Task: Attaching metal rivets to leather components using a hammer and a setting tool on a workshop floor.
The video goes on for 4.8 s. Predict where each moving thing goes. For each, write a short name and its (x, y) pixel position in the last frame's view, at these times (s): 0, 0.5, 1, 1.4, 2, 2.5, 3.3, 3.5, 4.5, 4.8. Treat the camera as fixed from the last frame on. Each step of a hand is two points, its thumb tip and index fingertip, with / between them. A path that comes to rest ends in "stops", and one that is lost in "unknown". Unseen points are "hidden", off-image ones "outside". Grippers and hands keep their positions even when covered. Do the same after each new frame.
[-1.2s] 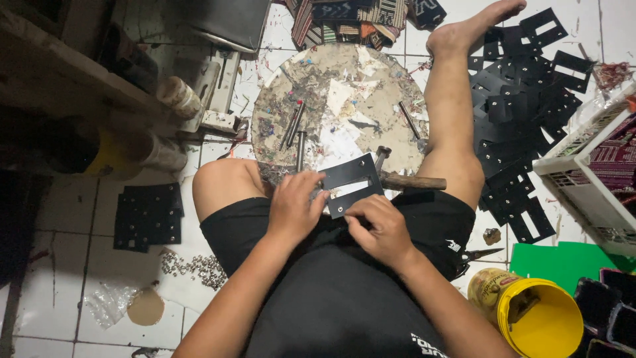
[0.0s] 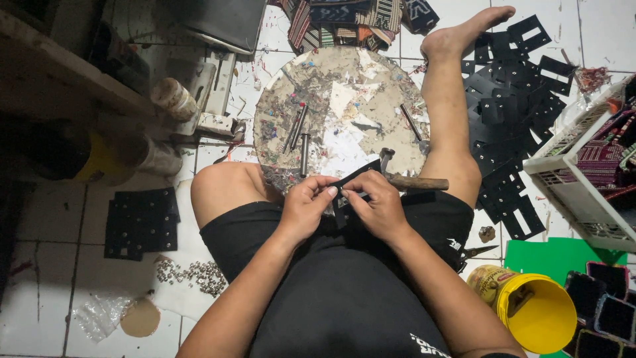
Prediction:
black slotted leather piece: (350, 189) (347, 194) (346, 194) (344, 164) (334, 155) stops
left hand: (336, 189)/(338, 177) (332, 189)/(330, 179) (327, 190)/(324, 181) (328, 182)/(329, 174) (362, 200)/(353, 179) (348, 215)/(344, 202) (184, 258)/(178, 248) (190, 267)/(185, 259) (240, 213)/(242, 208) (336, 217)/(335, 210)
right hand: (346, 190)/(344, 189) (356, 184)/(363, 168) (365, 185)/(364, 178) (358, 157)/(361, 147) (366, 163)/(363, 149) (358, 171)/(359, 150) (468, 191)/(476, 197) (469, 186)/(475, 192) (435, 183)/(438, 181) (342, 222)/(336, 213)

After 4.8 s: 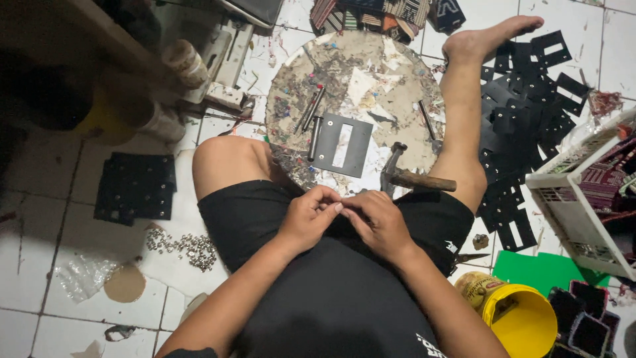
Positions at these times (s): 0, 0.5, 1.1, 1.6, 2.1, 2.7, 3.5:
metal rivet setting tool: (315, 138) (315, 138) (315, 138) (315, 138) (315, 138) (319, 131) (353, 154)
small metal rivet: (341, 203) hidden hidden (359, 166) (355, 166) (355, 166) hidden
left hand: (339, 207)/(339, 199) (353, 208)/(352, 179) (350, 220)/(354, 179) (348, 219)/(353, 178) (320, 169)/(327, 156) (325, 143)/(321, 131) (358, 161)/(358, 149)
right hand: (345, 212)/(341, 202) (371, 174)/(366, 169) (360, 170)/(359, 166) (361, 172)/(359, 158) (457, 195)/(463, 192) (451, 208)/(455, 210) (455, 207)/(455, 210)

